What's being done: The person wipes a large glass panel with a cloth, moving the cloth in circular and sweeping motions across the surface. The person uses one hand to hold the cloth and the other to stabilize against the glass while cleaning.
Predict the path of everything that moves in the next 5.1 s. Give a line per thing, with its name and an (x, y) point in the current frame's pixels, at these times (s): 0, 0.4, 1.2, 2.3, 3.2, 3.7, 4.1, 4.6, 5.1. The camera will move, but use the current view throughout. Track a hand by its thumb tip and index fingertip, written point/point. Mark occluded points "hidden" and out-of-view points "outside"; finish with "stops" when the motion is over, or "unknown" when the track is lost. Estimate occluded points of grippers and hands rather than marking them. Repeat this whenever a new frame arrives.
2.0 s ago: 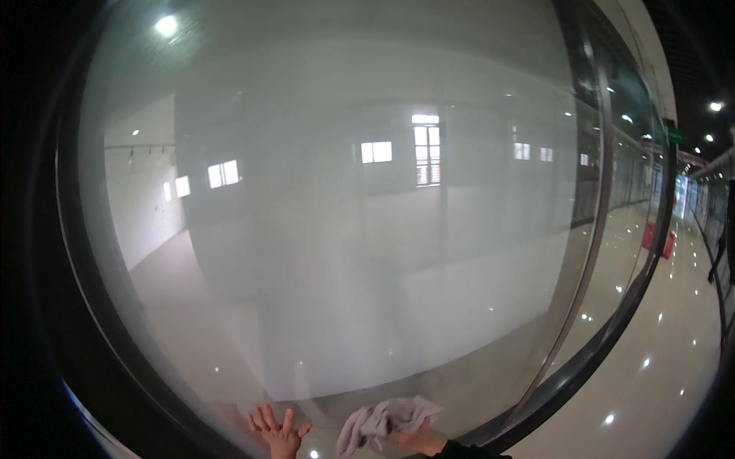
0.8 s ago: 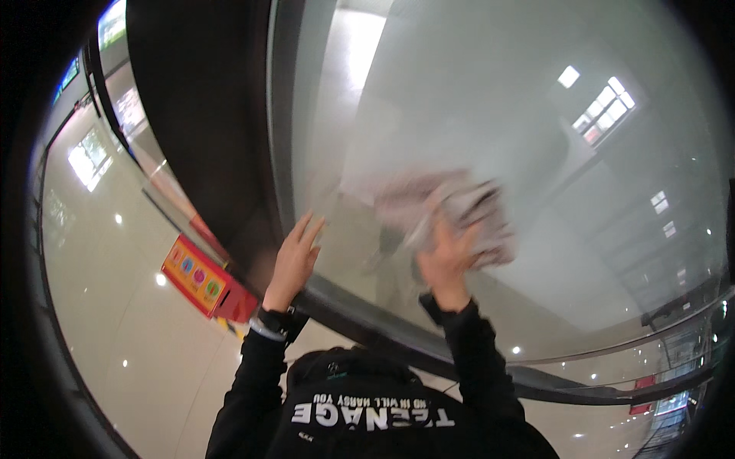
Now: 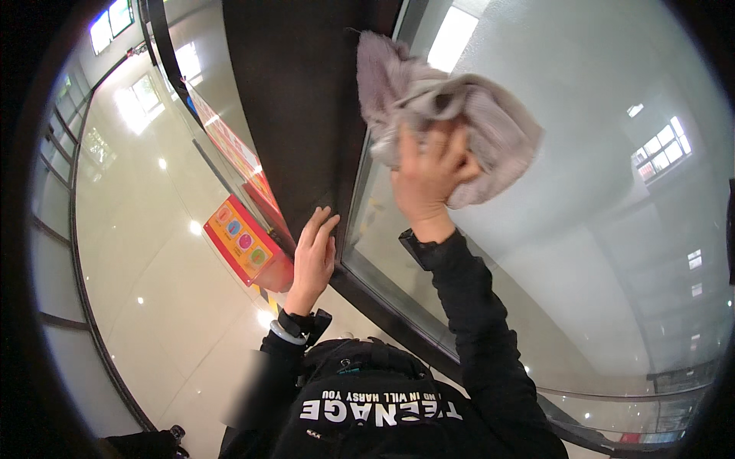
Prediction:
pale pink cloth: (450, 120) (381, 234) (425, 212) (489, 302) (605, 390) (655, 390) (610, 396) hidden hidden
left hand: (329, 240)/(336, 218) (306, 240)/(313, 222) (331, 235)/(345, 216) (496, 260)/(521, 250) (590, 334)/(606, 322) (583, 333)/(603, 319) (579, 329)/(600, 319) (572, 328)/(591, 314) (571, 329)/(589, 315)
right hand: (406, 164)/(403, 137) (374, 240)/(366, 226) (419, 237)/(420, 223) (483, 308)/(498, 294) (598, 380)/(602, 390) (644, 379)/(650, 393) (618, 384)/(618, 394) unknown

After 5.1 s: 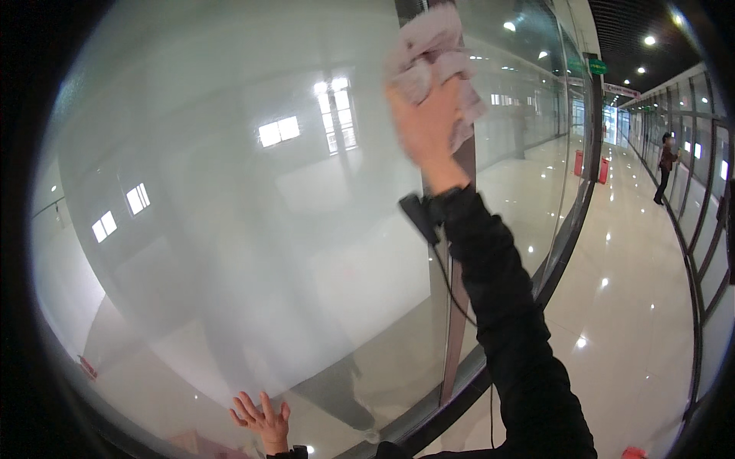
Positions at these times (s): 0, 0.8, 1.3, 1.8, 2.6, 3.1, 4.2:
pale pink cloth: (434, 71) (327, 146) (427, 98) (439, 159) (439, 256) (447, 292) (395, 312)
right hand: (378, 96)/(415, 59) (327, 212)/(288, 182) (381, 129)/(413, 82) (406, 201)/(421, 163) (402, 277)/(429, 253) (419, 301)/(445, 288) (365, 346)/(375, 323)

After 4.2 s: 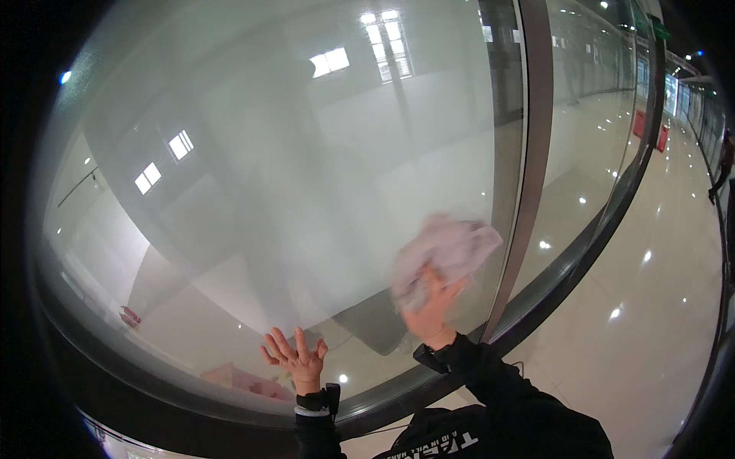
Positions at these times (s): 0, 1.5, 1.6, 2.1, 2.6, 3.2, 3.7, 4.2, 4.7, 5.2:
pale pink cloth: (443, 258) (396, 233) (420, 259) (316, 192) (375, 63) (489, 83) (448, 173) (487, 258) (422, 305) (398, 327)
left hand: (321, 338)/(295, 326) (326, 339)/(307, 326) (325, 339)/(306, 327) (324, 342)/(304, 329) (328, 343)/(309, 330) (330, 343)/(311, 331) (326, 343)/(303, 331) (326, 339)/(307, 326) stops
right hand: (408, 292)/(421, 269) (402, 254)/(399, 229) (418, 264)/(415, 239) (340, 246)/(302, 234) (334, 119)/(345, 50) (449, 119)/(476, 80) (437, 209)/(443, 178) (463, 259)/(501, 248) (416, 316)/(416, 287) (400, 343)/(393, 319)

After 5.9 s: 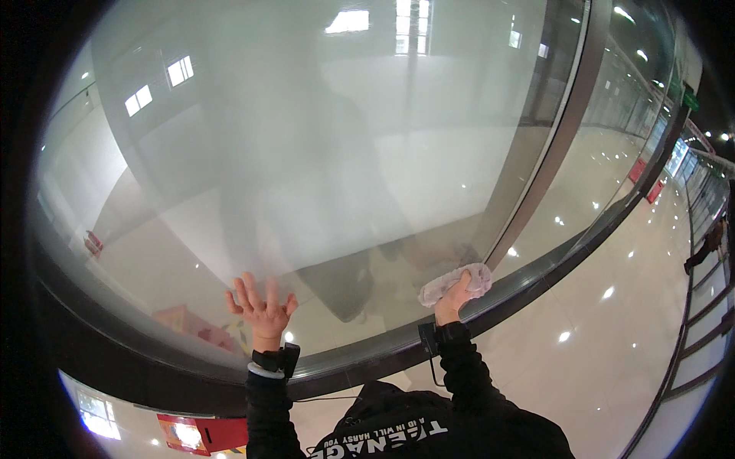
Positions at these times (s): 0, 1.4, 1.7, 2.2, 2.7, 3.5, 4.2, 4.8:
pale pink cloth: (455, 283) (522, 136) (334, 103) outside (343, 53) (179, 104) (65, 202) (57, 270)
left hand: (292, 292)/(270, 273) (291, 295)/(274, 278) (292, 296)/(276, 278) (296, 296)/(279, 276) (300, 293)/(283, 275) (307, 292)/(296, 272) (201, 325)/(186, 309) (169, 350)/(154, 329)
right hand: (461, 269)/(474, 268) (478, 148)/(521, 124) (336, 181)/(294, 142) (322, 17)/outside (319, 118)/(317, 46) (202, 157)/(153, 111) (84, 223)/(53, 207) (70, 285)/(53, 279)

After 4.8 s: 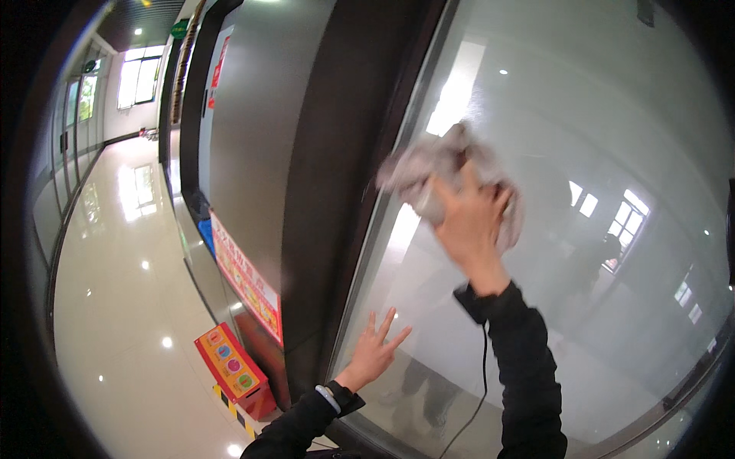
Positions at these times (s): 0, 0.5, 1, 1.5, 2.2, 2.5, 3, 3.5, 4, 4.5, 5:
pale pink cloth: (452, 184) (364, 286) (415, 238) (371, 321) (409, 336) (449, 339) (555, 358) (518, 399) (514, 415) (598, 425) (620, 444)
left hand: (389, 351)/(410, 329) (344, 357)/(351, 348) (310, 357)/(318, 349) (299, 365)/(308, 358) (318, 362)/(329, 350) (352, 361)/(363, 343) (359, 354)/(371, 334) (453, 356)/(473, 337) (522, 368)/(540, 348) (547, 393)/(564, 377) (553, 401)/(562, 377)
right hand: (440, 214)/(437, 178) (365, 306)/(351, 289) (386, 267)/(384, 242) (372, 339)/(364, 329) (412, 356)/(401, 342) (428, 358)/(425, 347) (507, 371)/(528, 361) (505, 408)/(529, 394) (507, 427)/(523, 408) (571, 424)/(596, 423) (622, 437)/(626, 441)

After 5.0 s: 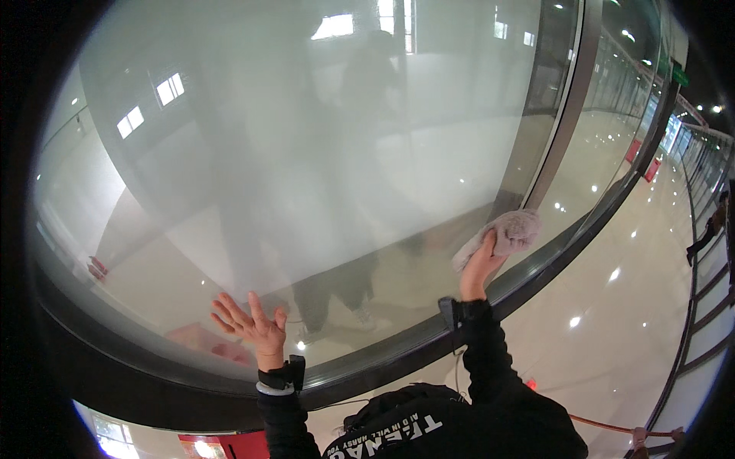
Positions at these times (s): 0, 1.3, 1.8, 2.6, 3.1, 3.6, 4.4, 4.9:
pale pink cloth: (500, 238) (489, 260) (541, 55) outside outside (487, 24) outside (312, 232)
left hand: (281, 309)/(248, 289) (280, 306)/(252, 289) (280, 309)/(255, 292) (277, 310)/(254, 293) (280, 311)/(255, 295) (277, 315)/(252, 297) (290, 301)/(269, 284) (295, 297)/(277, 278)
right hand: (491, 231)/(510, 226) (487, 246)/(505, 244) (489, 86)/(528, 49) (376, 28)/outside outside (484, 76)/(483, 34) outside (335, 250)/(305, 243)

